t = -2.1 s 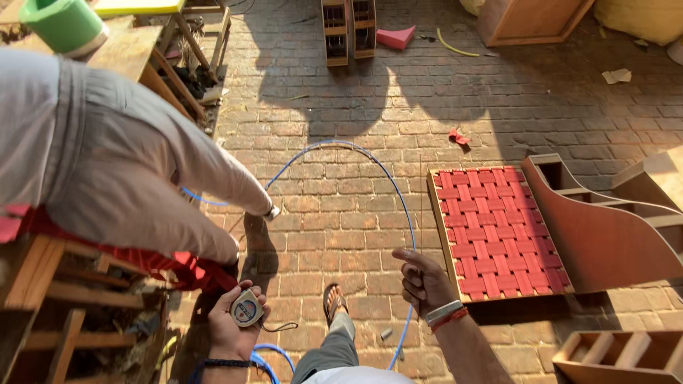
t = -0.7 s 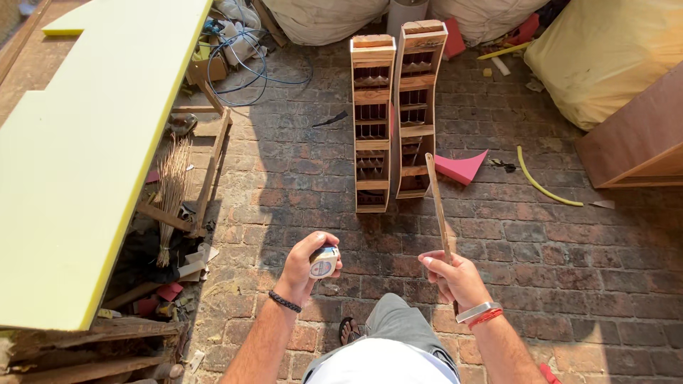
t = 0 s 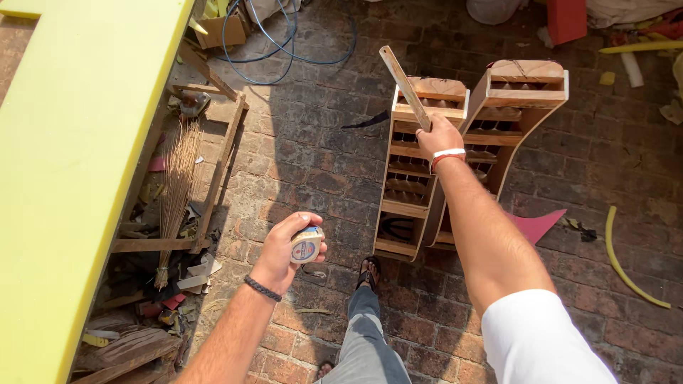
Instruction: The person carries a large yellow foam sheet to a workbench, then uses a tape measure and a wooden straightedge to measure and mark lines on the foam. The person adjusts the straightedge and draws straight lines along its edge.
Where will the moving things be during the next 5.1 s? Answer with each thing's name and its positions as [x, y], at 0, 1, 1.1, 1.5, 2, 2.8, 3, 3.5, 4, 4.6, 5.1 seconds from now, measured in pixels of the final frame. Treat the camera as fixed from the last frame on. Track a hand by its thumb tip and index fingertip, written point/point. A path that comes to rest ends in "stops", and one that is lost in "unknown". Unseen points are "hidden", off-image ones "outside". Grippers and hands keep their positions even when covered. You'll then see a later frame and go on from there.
blue and white tape measure: [306, 245] [325, 288] [341, 286] [356, 368] outside [355, 356] [354, 357] [336, 351] [343, 352] [345, 349] [346, 345]
flat metal hacksaw blade: [406, 89] [389, 194] [393, 237] [392, 356] [418, 334] [462, 334] [451, 333] [440, 331] [452, 331] [463, 324] [462, 322]
curved wooden armrest frame with maroon webbing: [414, 171] [413, 223] [416, 242] [404, 312] [396, 335] stops
left hand: [303, 218]/[316, 222] [335, 268]/[341, 266] [356, 293]/[354, 270] outside/[377, 357] outside/[375, 376] [357, 357]/[356, 355] [361, 362]/[356, 359] [343, 353]/[340, 349] [350, 351]/[355, 347] [351, 350]/[355, 344] [354, 345]/[357, 339]
right hand: [417, 131]/[423, 122] [426, 237]/[427, 222] [421, 279]/[423, 266] outside outside [447, 373]/[447, 373] [441, 379]/[440, 379] [434, 378]/[435, 379] [448, 374]/[448, 377] [462, 368]/[464, 370] [458, 364]/[458, 367]

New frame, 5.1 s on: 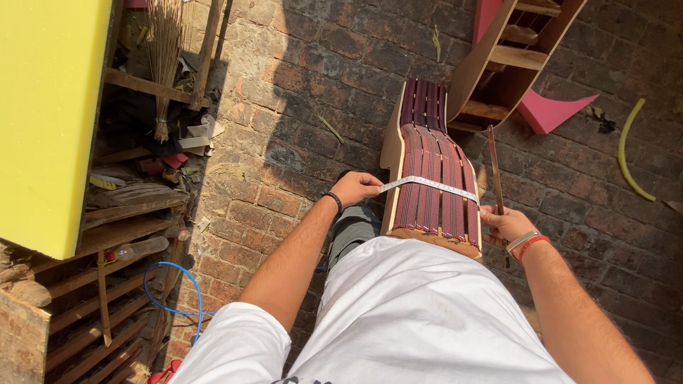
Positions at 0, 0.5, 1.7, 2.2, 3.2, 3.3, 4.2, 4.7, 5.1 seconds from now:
blue and white tape measure: [371, 191] [373, 193] [328, 119] [321, 87] [321, 54] [307, 50] [118, 179] [87, 217] [111, 220]
flat metal hacksaw blade: [496, 173] [494, 171] [552, 23] outside outside outside [51, 22] [1, 71] [10, 121]
curved wooden armrest frame with maroon webbing: [432, 169] [432, 169] [463, 103] [474, 32] outside outside hidden hidden hidden
left hand: [379, 191]/[381, 187] [382, 191]/[385, 188] [339, 111]/[342, 108] [330, 80]/[330, 76] [328, 42]/[328, 42] [313, 35]/[313, 33] [97, 174]/[97, 172] [76, 211]/[82, 212] [102, 219]/[108, 217]
right hand: [482, 210]/[481, 213] [481, 210]/[480, 211] [531, 85]/[553, 59] outside outside outside [111, 19]/[104, 26] [41, 42]/[46, 51] [35, 84]/[41, 93]

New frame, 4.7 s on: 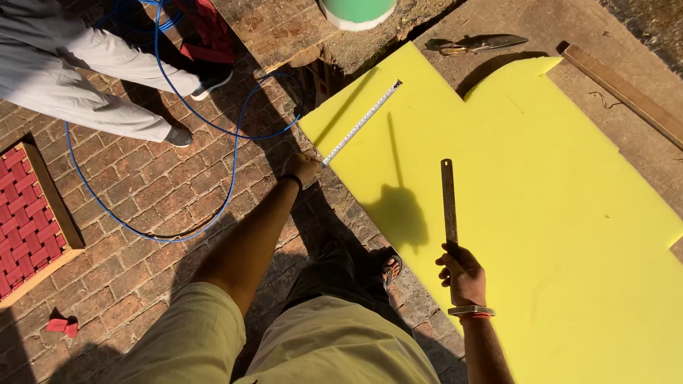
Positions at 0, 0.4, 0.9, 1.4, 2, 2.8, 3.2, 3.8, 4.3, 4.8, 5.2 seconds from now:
blue and white tape measure: [316, 169] [313, 168] [317, 173] [317, 174] [318, 176] [367, 237] [437, 322] [425, 301] [425, 304] stops
flat metal hacksaw blade: [449, 206] [418, 173] [428, 138] [436, 125] [444, 134] [540, 257] [588, 324] [577, 296] [577, 264] [560, 257] [561, 250]
left hand: [325, 164]/[322, 166] [318, 163]/[319, 166] [317, 172]/[317, 178] [318, 173]/[319, 177] [321, 174]/[322, 179] [382, 229]/[381, 230] [450, 314]/[452, 316] [429, 298]/[430, 297] [430, 300]/[426, 301] [430, 305]/[428, 306] [428, 305]/[429, 308]
right hand: [445, 257]/[443, 246] [426, 220]/[422, 211] [446, 178]/[443, 174] [465, 153]/[464, 147] [474, 158]/[469, 154] [541, 306]/[540, 299] [612, 383]/[607, 372] [609, 347]/[602, 337] [614, 311]/[607, 302] [605, 292]/[597, 283] [604, 290]/[599, 281]

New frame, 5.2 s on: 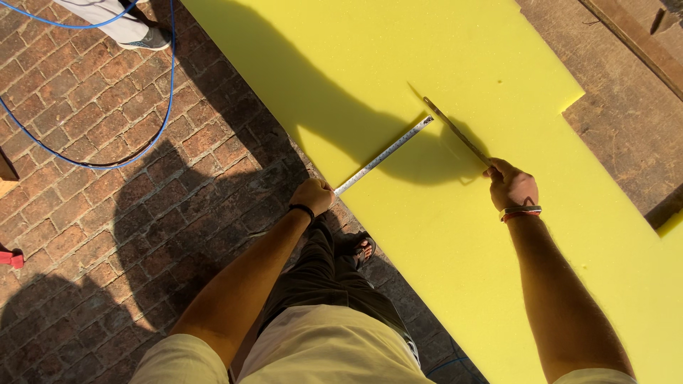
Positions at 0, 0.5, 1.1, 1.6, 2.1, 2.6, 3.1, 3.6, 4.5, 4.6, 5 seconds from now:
blue and white tape measure: [328, 197] [328, 198] [325, 199] [321, 207] [414, 297] [428, 330] [427, 329] [430, 329] [425, 324] [426, 325] outside
flat metal hacksaw blade: [457, 132] [452, 131] [452, 135] [487, 165] [579, 362] [592, 342] [579, 303] [583, 280] [571, 275] [576, 281] outside
left hand: [329, 195]/[330, 199] [329, 196]/[330, 199] [326, 194]/[330, 200] [331, 198]/[332, 199] [432, 291]/[429, 291] [437, 318]/[438, 320] [437, 319]/[436, 320] [437, 320]/[436, 323] [433, 314]/[432, 318] [435, 317]/[435, 319] outside
right hand: [491, 168]/[488, 161] [486, 166]/[483, 158] [488, 170]/[485, 163] [523, 200]/[520, 191] outside outside [601, 350]/[597, 344] [615, 327]/[611, 318] [612, 314]/[604, 305] [619, 323]/[611, 313] outside

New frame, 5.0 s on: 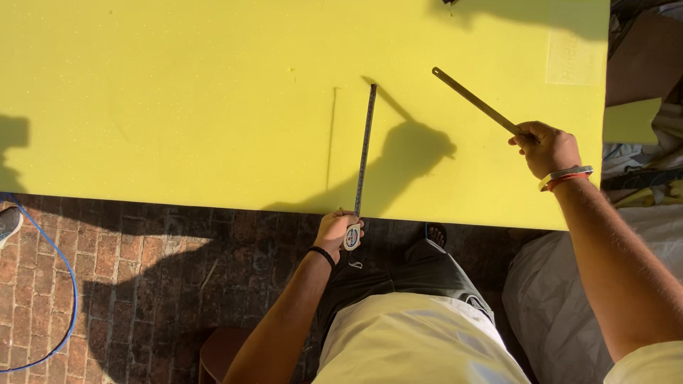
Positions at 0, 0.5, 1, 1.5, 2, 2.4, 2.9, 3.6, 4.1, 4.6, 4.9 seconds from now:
blue and white tape measure: [352, 236] [480, 244] [480, 233] [475, 231] [478, 229] [472, 225] [378, 245] [160, 201] [42, 62] outside outside
flat metal hacksaw blade: [478, 103] [557, 101] [536, 100] [513, 86] [504, 92] [523, 89] [445, 100] [323, 46] [197, 6] [234, 46] [246, 61]
left hand: [356, 216]/[358, 216] [470, 228]/[471, 229] [463, 223]/[465, 223] [461, 221]/[461, 220] [463, 220]/[463, 221] [460, 220]/[460, 220] [362, 215]/[371, 217] [169, 185]/[173, 175] [100, 84]/[79, 64] [127, 1]/outside outside
right hand: [517, 137]/[515, 131] [601, 127]/[596, 121] [585, 117]/[578, 109] [569, 87]/[560, 81] [561, 89]/[550, 83] [579, 88]/[571, 82] [459, 145]/[457, 147] [325, 107]/[326, 109] [200, 52]/[201, 55] [221, 81]/[214, 87] [229, 98]/[222, 103]

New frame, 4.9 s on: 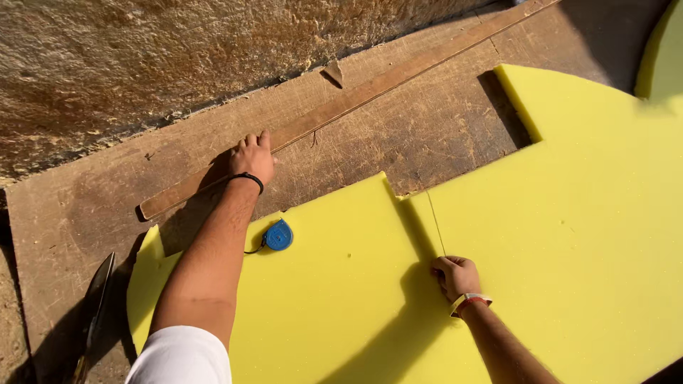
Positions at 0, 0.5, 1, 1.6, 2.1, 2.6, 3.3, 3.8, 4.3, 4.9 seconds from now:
flat metal hacksaw blade: [435, 219] [442, 212] [542, 320] [380, 319] [383, 324] [384, 315] [383, 319] [384, 322] [387, 330] [383, 340]
long wooden straightedge: [357, 96] [395, 159] [429, 349] outside outside outside [364, 356] [362, 364] [372, 377] outside
left hand: [276, 159]/[262, 130] [265, 251]/[254, 232] outside outside outside outside outside outside outside outside
right hand: [436, 261]/[435, 271] [434, 257]/[431, 267] [509, 368]/[495, 371] [415, 374]/[413, 335] [422, 367]/[421, 344] [426, 357]/[425, 335] [424, 365]/[422, 333] [423, 366]/[424, 345] [427, 383]/[428, 354] outside/[424, 367]

